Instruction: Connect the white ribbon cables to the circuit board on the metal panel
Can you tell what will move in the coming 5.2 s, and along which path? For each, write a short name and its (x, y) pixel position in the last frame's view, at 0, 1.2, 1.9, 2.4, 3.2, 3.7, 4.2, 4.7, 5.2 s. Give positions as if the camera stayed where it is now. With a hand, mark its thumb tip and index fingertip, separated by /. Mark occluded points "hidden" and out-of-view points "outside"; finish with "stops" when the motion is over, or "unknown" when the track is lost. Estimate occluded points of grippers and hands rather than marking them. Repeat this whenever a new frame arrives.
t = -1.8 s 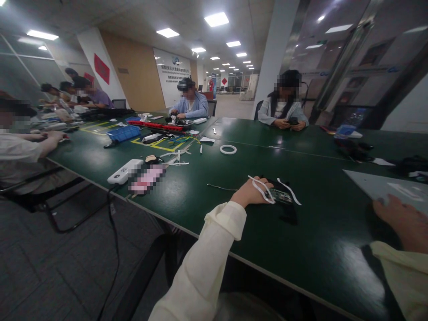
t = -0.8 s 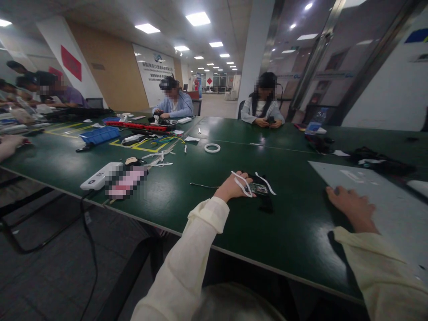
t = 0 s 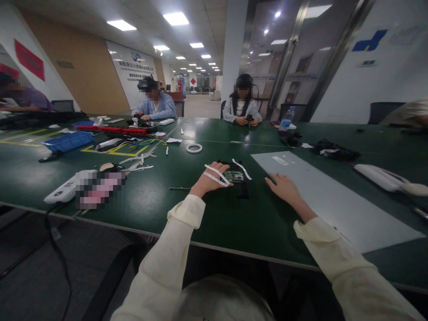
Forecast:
gray metal panel: (321, 196) (242, 193) (233, 187) stops
left hand: (232, 185)/(230, 169) (228, 180)/(226, 166) (234, 189)/(233, 177) (234, 188)/(232, 178) stops
right hand: (266, 180)/(270, 175) (228, 225)/(216, 211) (227, 231)/(214, 214) (227, 230)/(214, 214) (223, 228)/(211, 211) (249, 175)/(246, 173) (245, 175)/(246, 179) (248, 176)/(248, 173) (249, 171)/(244, 171)

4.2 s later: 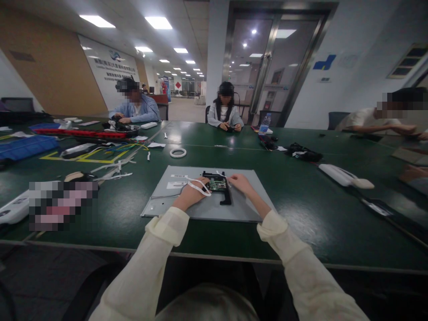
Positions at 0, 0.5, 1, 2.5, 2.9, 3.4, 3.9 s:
white ribbon strip: (225, 177) (224, 175) (225, 174) (216, 173) (219, 172) (223, 174) (224, 177)
white ribbon strip: (198, 181) (198, 181) (198, 181) (200, 165) (203, 166) (212, 171) (214, 174)
white ribbon strip: (198, 189) (197, 188) (198, 188) (197, 171) (198, 173) (212, 177) (211, 178)
left hand: (209, 192)/(211, 182) (210, 192)/(211, 183) (210, 192)/(211, 183) (208, 164)/(209, 162) (207, 164)/(208, 157) (217, 174)/(221, 167) (217, 180)/(220, 177)
right hand: (227, 178)/(228, 182) (229, 179)/(229, 176) (230, 174)/(226, 175) (224, 177)/(222, 174) (227, 175)/(224, 172) (228, 177)/(224, 177) (229, 180)/(226, 177)

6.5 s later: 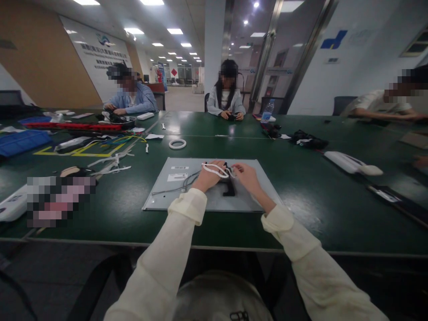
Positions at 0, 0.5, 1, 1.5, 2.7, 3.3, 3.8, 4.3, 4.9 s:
white ribbon strip: (215, 166) (214, 166) (217, 163) (233, 159) (225, 167) hidden hidden hidden hidden
white ribbon strip: (213, 172) (218, 173) (219, 172) (197, 162) (205, 183) (213, 186) stops
left hand: (225, 170)/(226, 165) (224, 168)/(224, 159) (220, 163)/(223, 151) (208, 153)/(213, 157) (225, 178)/(221, 190) (225, 183)/(220, 191) (228, 185)/(220, 192) stops
right hand: (234, 169)/(231, 169) (226, 168)/(227, 175) (231, 163)/(231, 170) (248, 157)/(247, 164) (254, 162)/(244, 159) (233, 180)/(237, 189) (234, 181)/(236, 185) (234, 186)/(240, 190) (235, 186)/(239, 189)

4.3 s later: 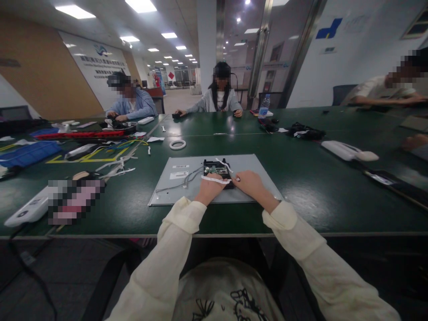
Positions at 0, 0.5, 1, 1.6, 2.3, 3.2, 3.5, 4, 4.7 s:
white ribbon strip: hidden hidden hidden hidden (227, 166) (203, 150) (193, 162) (196, 168) (194, 170)
white ribbon strip: (215, 180) (215, 181) (217, 180) (216, 180) (216, 181) (231, 182) stops
left hand: (226, 181)/(220, 184) (224, 180)/(219, 184) (224, 181)/(217, 182) (226, 181)/(216, 182) (213, 179)/(208, 181) (184, 162)/(183, 168) (181, 164)/(184, 162) (182, 166)/(185, 163) (184, 167)/(188, 163)
right hand: (233, 179)/(238, 182) (234, 178)/(237, 181) (233, 179)/(239, 181) (234, 179)/(240, 182) (230, 171)/(229, 174) (212, 161)/(209, 157) (199, 176)/(198, 163) (200, 173)/(198, 172) (197, 175)/(195, 174)

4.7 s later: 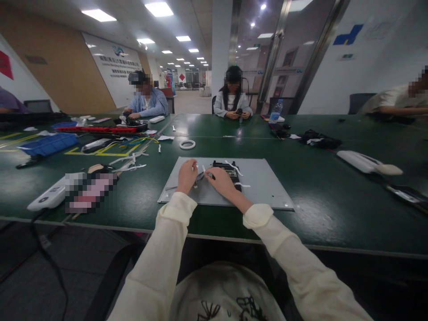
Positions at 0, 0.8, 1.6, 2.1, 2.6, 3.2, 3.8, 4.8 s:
gray metal panel: (224, 182) (224, 182) (224, 182) (224, 182) (225, 182) (261, 173) (316, 178) (324, 175)
left hand: (194, 167)/(198, 163) (203, 174)/(207, 168) (207, 178)/(206, 164) (205, 173)/(203, 162) (195, 168)/(193, 161) (195, 170)/(195, 164) (198, 174)/(200, 169) (200, 178)/(203, 176)
right hand: (207, 176)/(205, 175) (206, 180)/(204, 181) (205, 191)/(201, 190) (200, 201)/(195, 190) (200, 204)/(194, 195) (220, 170)/(218, 166) (268, 158)/(268, 156) (287, 165)/(291, 162)

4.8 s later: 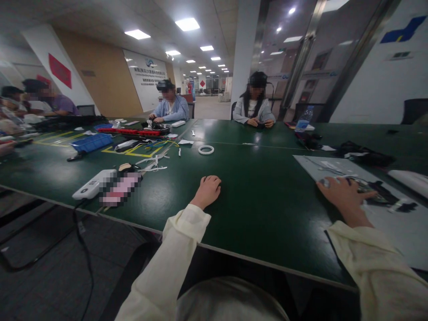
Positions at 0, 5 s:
gray metal panel: (371, 198) (347, 189)

